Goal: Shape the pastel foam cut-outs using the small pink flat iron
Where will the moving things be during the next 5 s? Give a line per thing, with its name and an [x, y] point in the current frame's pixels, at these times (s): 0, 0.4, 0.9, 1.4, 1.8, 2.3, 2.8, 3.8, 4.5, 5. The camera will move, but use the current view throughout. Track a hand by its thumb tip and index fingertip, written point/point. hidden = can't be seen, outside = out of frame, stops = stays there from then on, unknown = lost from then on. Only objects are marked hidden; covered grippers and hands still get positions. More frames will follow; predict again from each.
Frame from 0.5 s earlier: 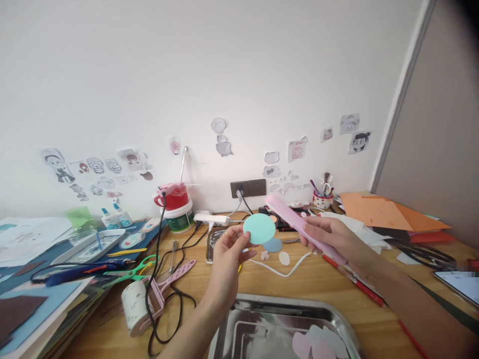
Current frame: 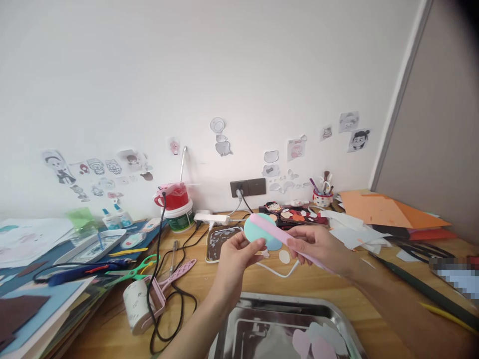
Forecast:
small pink flat iron: [289, 240] [290, 235] [303, 225] [289, 243] [288, 239] [295, 236] [286, 241] [296, 232] [288, 243] [293, 236]
left hand: [262, 240]/[261, 235] [260, 240]/[259, 242] [254, 235]/[253, 235] [265, 241]/[263, 239] [266, 241]/[261, 247] [256, 238]/[253, 236] [265, 243]/[261, 247] [251, 234]/[249, 235] [261, 240]/[257, 241] [257, 238]/[254, 242]
right hand: [288, 239]/[283, 245] [290, 235]/[285, 238] [299, 221]/[297, 230] [288, 240]/[280, 244] [287, 238]/[281, 241] [295, 234]/[289, 241] [288, 241]/[279, 244] [292, 230]/[288, 236] [287, 241]/[281, 246] [290, 233]/[285, 239]

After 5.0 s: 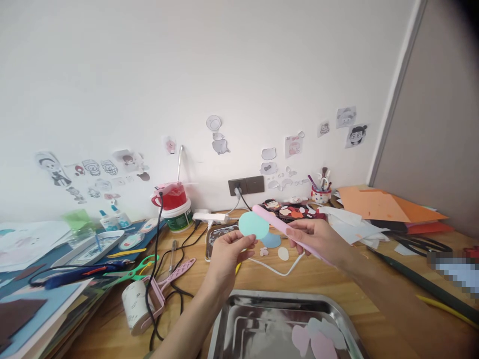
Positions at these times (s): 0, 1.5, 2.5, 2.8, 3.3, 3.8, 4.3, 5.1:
small pink flat iron: [290, 232] [293, 231] [303, 223] [287, 239] [291, 234] [300, 224] [285, 242] [293, 233]
right hand: [288, 230]/[283, 236] [290, 228]/[286, 237] [298, 218]/[295, 229] [285, 236]/[279, 245] [287, 230]/[284, 240] [295, 220]/[296, 233] [281, 239]/[276, 246] [290, 229]/[288, 242]

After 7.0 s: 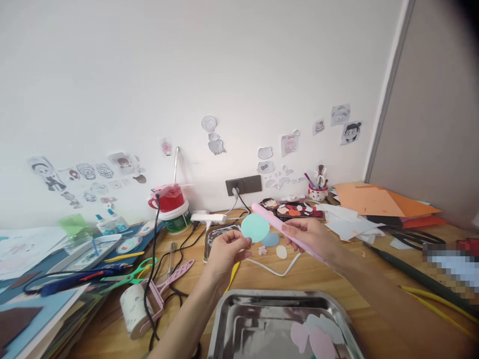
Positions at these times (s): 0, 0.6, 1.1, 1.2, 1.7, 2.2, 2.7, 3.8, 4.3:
mint green oval foam cut-out: [255, 227] [259, 230] [255, 230] [254, 229] [251, 223] [247, 224] [243, 222] [254, 230] [252, 229]
left hand: [252, 239]/[247, 243] [257, 239]/[256, 241] [256, 239]/[255, 244] [254, 237]/[252, 242] [245, 232]/[245, 235] [250, 236]/[249, 240] [241, 231]/[240, 233] [254, 238]/[251, 245] [252, 236]/[250, 242]
right hand: [284, 225]/[283, 236] [279, 234]/[273, 238] [279, 234]/[275, 239] [279, 232]/[278, 241] [279, 232]/[280, 241] [277, 233]/[275, 241] [279, 230]/[279, 240] [279, 232]/[276, 239] [284, 224]/[281, 232]

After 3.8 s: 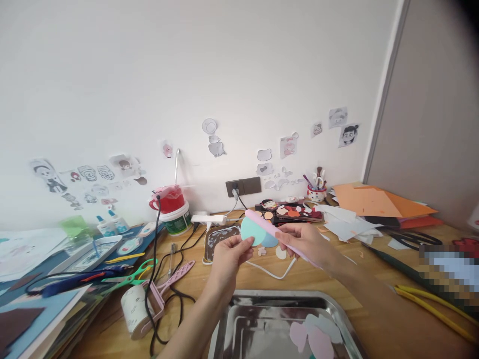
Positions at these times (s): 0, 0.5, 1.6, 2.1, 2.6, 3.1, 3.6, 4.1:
small pink flat iron: [282, 236] [287, 231] [288, 231] [280, 242] [289, 230] [279, 241] [283, 234] [277, 243]
right hand: [277, 233]/[275, 240] [282, 224]/[280, 233] [283, 226]/[283, 241] [277, 239]/[274, 247] [284, 225]/[283, 236] [275, 238]/[270, 244] [280, 231]/[277, 239] [274, 241]/[271, 248]

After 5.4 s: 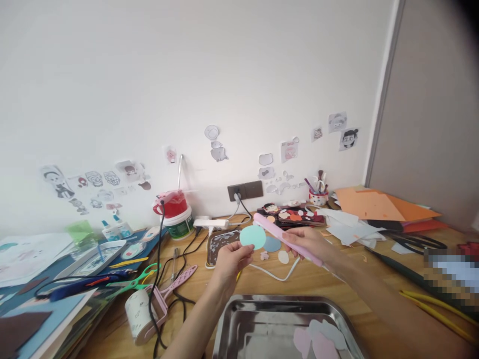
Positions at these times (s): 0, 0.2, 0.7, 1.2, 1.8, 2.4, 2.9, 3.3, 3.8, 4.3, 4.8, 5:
mint green oval foam cut-out: [252, 237] [257, 241] [255, 240] [263, 247] [272, 268] [270, 264] [277, 270] [273, 268] [273, 268] [280, 271] [276, 270] [275, 269]
small pink flat iron: [287, 238] [280, 249] [287, 237] [284, 249] [300, 270] [306, 282] [302, 285] [310, 276] [302, 286] [301, 293] [307, 282] [310, 278]
left hand: [254, 246]/[251, 248] [258, 248]/[255, 253] [259, 249]/[254, 251] [265, 255]/[262, 260] [268, 272]/[265, 276] [267, 273]/[268, 278] [274, 280]/[272, 287] [272, 279]/[269, 284] [272, 280]/[271, 287] [278, 284]/[278, 292] [276, 284]/[276, 292] [276, 282]/[274, 290]
right hand: [283, 235]/[284, 249] [277, 244]/[276, 254] [286, 233]/[282, 245] [280, 245]/[279, 256] [292, 264]/[292, 275] [300, 277]/[296, 285] [299, 282]/[294, 289] [302, 271]/[303, 283] [297, 282]/[300, 299] [296, 287]/[300, 304] [299, 277]/[299, 292] [302, 272]/[301, 281]

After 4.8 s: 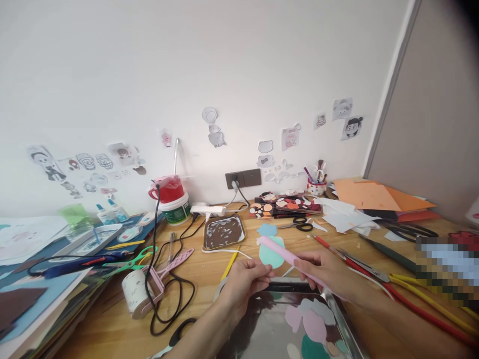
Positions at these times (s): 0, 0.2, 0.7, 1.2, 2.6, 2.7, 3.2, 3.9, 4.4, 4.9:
mint green oval foam cut-out: [272, 252] [271, 251] [272, 252] [272, 253] [259, 244] [258, 241] [253, 239] [276, 255] [273, 250] [271, 253]
small pink flat iron: [302, 264] [305, 260] [301, 264] [303, 262] [301, 261] [302, 260] [307, 251] [296, 272] [304, 260] [303, 262]
left hand: [272, 265]/[271, 273] [271, 264]/[269, 271] [271, 264]/[269, 270] [272, 266]/[270, 274] [268, 255]/[266, 258] [264, 252]/[261, 256] [253, 248]/[250, 250] [275, 264]/[271, 272] [273, 261]/[269, 270] [264, 258]/[261, 257]
right hand: [295, 259]/[293, 273] [298, 254]/[296, 264] [298, 262]/[297, 273] [300, 258]/[296, 268] [295, 257]/[287, 259] [296, 256]/[289, 260] [300, 247]/[300, 260] [292, 267]/[288, 277] [297, 254]/[292, 262] [298, 258]/[293, 268]

